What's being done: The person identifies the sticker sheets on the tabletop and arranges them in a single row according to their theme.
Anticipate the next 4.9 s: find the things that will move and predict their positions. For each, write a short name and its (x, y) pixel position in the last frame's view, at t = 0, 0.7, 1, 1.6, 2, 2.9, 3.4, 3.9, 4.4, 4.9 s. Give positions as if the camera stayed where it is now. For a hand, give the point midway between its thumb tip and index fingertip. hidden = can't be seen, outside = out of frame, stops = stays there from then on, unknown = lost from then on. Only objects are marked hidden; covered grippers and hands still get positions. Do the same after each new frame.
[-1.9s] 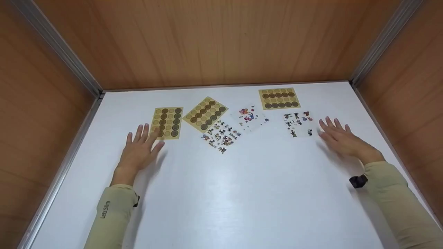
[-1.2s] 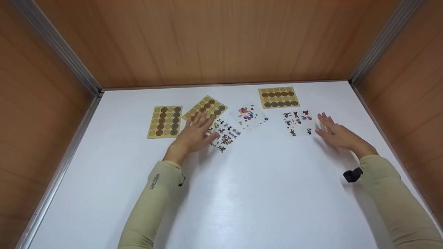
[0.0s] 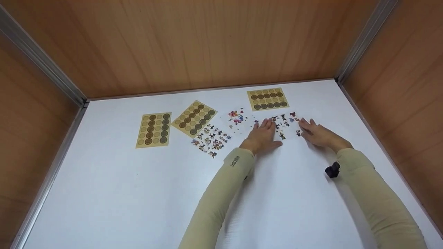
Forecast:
clear sticker sheet with a few dark cartoon animals: (286, 126) (286, 126) (286, 126) (286, 126) (286, 128) (288, 129) (289, 127) (279, 114) (272, 118) (260, 127)
right hand: (297, 127) (295, 129) (295, 128) (295, 129) (295, 129) (295, 131) (295, 130) (297, 119) (278, 115) (264, 117)

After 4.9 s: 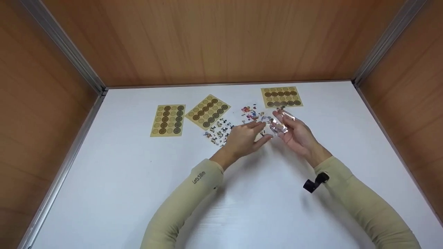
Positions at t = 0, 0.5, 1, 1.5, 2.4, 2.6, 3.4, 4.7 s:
clear sticker sheet with a few dark cartoon animals: (274, 123) (247, 140) (225, 146) (214, 148) (159, 148) (149, 150) (135, 157) (134, 157)
left hand: (266, 129) (226, 126) (207, 139) (198, 143) (146, 147) (136, 150) (120, 156) (120, 158)
right hand: (278, 114) (247, 125) (224, 131) (214, 134) (177, 139) (168, 142) (146, 168) unknown

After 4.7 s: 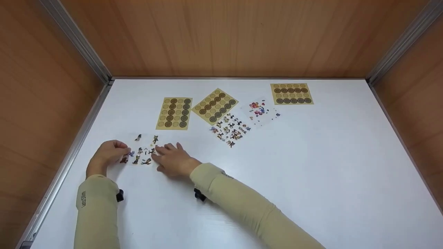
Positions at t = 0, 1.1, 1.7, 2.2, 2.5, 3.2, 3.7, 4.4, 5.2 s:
clear sticker sheet densely filled with cartoon animals: (230, 130) (230, 130) (230, 130) (230, 130) (237, 130) (239, 133) stops
left hand: (125, 150) (126, 148) (155, 128) (213, 128) (223, 129) (229, 134) stops

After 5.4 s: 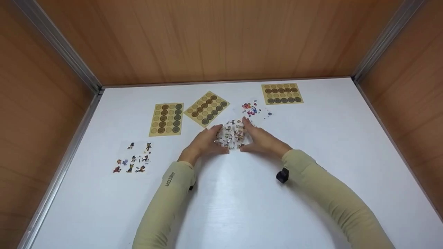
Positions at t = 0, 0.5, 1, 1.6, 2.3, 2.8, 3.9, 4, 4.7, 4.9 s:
clear sticker sheet densely filled with cartoon animals: (233, 135) (233, 135) (232, 134) (221, 138) (188, 146) (170, 155) stops
left hand: (222, 138) (222, 139) (220, 136) (200, 133) (168, 141) (155, 150) (153, 151) (152, 151) (153, 144) (165, 135)
right hand: (239, 133) (239, 129) (237, 131) (228, 135) (205, 136) (183, 149) (177, 161) (178, 161) (183, 153) (201, 139)

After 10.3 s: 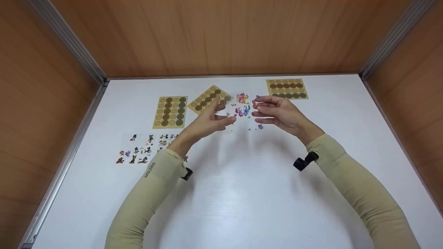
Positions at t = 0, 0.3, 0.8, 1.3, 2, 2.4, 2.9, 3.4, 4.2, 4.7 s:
clear sticker sheet with pink and blue characters: (240, 112) (233, 115) (221, 125) (215, 133) (214, 142) stops
left hand: (224, 107) (210, 110) (201, 122) (197, 130) (196, 138) (195, 140) (193, 138) (193, 138) (199, 148) (203, 152)
right hand: (253, 105) (245, 110) (232, 121) (225, 129) (226, 132) (224, 133) (221, 134) (218, 142) (216, 148) (216, 149)

